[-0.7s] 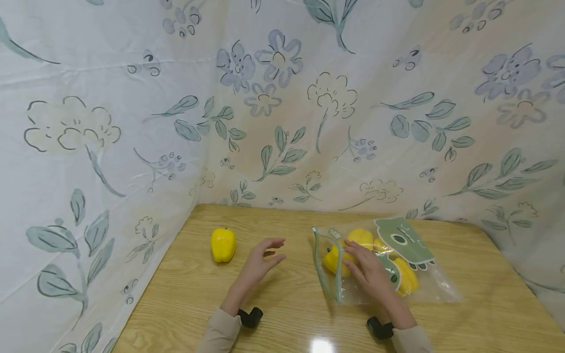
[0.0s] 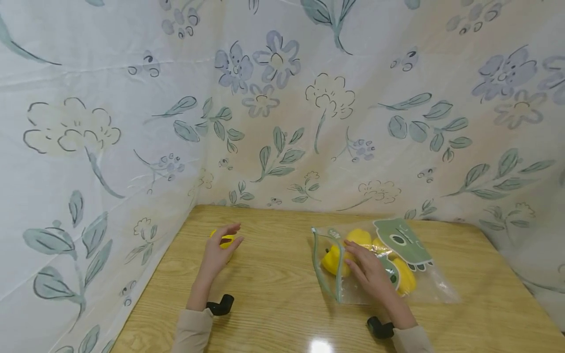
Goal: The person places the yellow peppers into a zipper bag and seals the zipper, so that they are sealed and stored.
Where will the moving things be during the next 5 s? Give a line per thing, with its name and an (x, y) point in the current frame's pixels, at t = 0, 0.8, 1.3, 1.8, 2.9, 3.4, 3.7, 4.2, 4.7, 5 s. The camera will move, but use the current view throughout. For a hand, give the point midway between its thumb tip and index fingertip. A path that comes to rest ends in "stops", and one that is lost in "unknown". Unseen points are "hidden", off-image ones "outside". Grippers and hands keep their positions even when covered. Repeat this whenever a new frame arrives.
yellow bell pepper: (225, 241) (224, 247) (223, 246) (223, 243) (229, 238) (242, 236) (250, 239) (258, 243) (270, 246) (276, 249)
left hand: (243, 232) (227, 240) (226, 242) (225, 243) (232, 238) (245, 237) (253, 239) (262, 242) (273, 246) (280, 249)

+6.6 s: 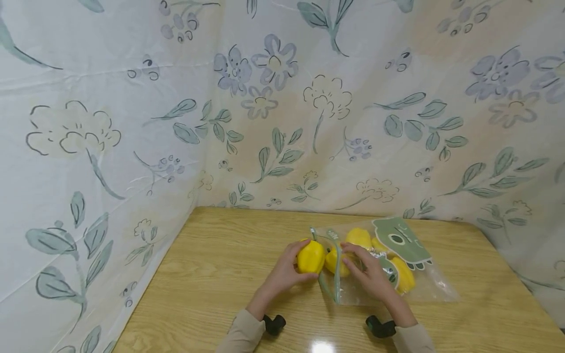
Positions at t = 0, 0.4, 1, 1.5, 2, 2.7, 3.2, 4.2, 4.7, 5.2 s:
yellow bell pepper: (311, 258) (316, 258) (319, 255) (321, 254) (325, 254) (328, 252) (329, 251) (329, 254) stops
left hand: (316, 259) (322, 259) (321, 255) (324, 256) (326, 255) (327, 255) (328, 253) (326, 257) (329, 256) (323, 255)

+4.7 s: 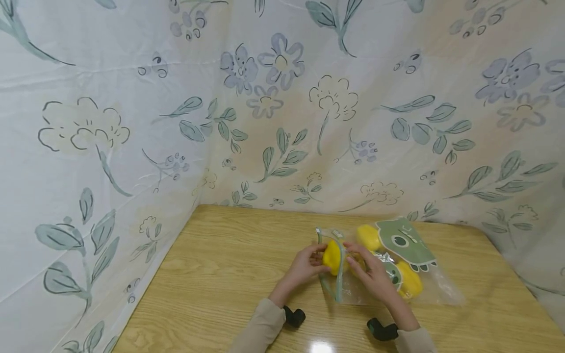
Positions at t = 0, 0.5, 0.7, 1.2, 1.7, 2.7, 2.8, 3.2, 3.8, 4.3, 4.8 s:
left hand: (331, 258) (325, 256) (322, 255) (318, 253) (316, 246) (316, 236) (316, 235) (317, 234) (319, 234) (322, 229) (324, 227)
right hand: (349, 258) (347, 260) (347, 260) (347, 260) (343, 264) (338, 283) (337, 289) (333, 307) (336, 313) stops

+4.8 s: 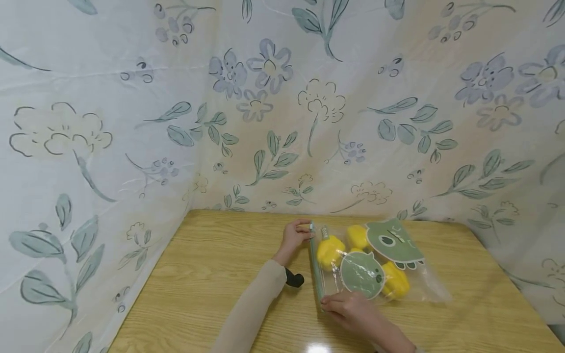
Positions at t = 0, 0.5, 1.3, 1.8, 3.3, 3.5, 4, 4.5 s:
right hand: (327, 313) (322, 312) (322, 311) (320, 301) (318, 231) (318, 226) stops

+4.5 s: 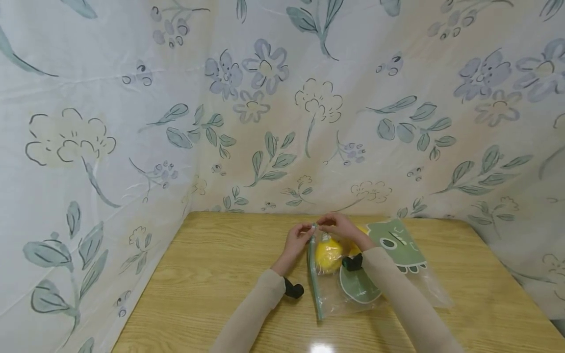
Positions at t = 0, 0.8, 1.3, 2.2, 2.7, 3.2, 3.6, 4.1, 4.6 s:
left hand: (315, 229) (315, 229) (314, 233) (315, 240) (315, 241) (316, 243) (317, 244) (318, 247) (318, 250)

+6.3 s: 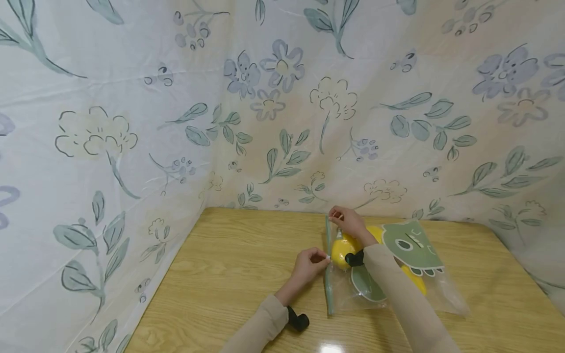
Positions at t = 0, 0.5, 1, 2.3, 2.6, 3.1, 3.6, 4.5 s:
left hand: (331, 261) (331, 265) (333, 271) (335, 283) (335, 286) (335, 293) (336, 298) (338, 311)

